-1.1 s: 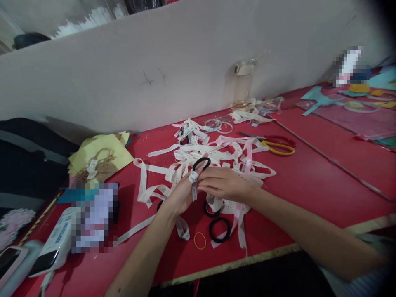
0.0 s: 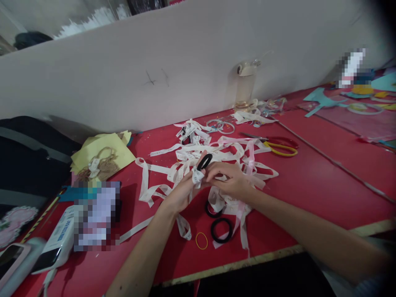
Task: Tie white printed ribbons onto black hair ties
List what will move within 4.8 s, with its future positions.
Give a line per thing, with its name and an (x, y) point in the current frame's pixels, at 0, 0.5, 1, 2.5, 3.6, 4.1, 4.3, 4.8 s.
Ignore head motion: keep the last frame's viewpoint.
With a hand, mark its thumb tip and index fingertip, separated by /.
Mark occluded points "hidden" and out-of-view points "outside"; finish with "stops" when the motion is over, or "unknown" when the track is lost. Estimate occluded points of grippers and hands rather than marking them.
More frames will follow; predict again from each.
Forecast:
left hand: (204, 170)/(209, 167) (201, 164)/(211, 164) (200, 163)/(210, 161) (201, 165)/(206, 157) (202, 164)/(208, 159) (204, 165)/(209, 160) (205, 166)/(211, 164) (207, 166)/(214, 163)
right hand: (207, 179)/(208, 182) (206, 180)/(206, 187) (205, 179)/(196, 177) (203, 176)/(197, 178) (203, 178)/(199, 178) (204, 177)/(201, 178) stops

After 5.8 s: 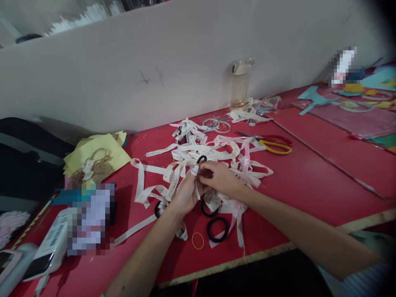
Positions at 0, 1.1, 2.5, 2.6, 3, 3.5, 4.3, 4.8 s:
left hand: (201, 168)/(208, 164) (201, 166)/(209, 164) (203, 167)/(211, 167) (203, 167)/(211, 168) (203, 167)/(210, 168) (203, 168)/(213, 169) stops

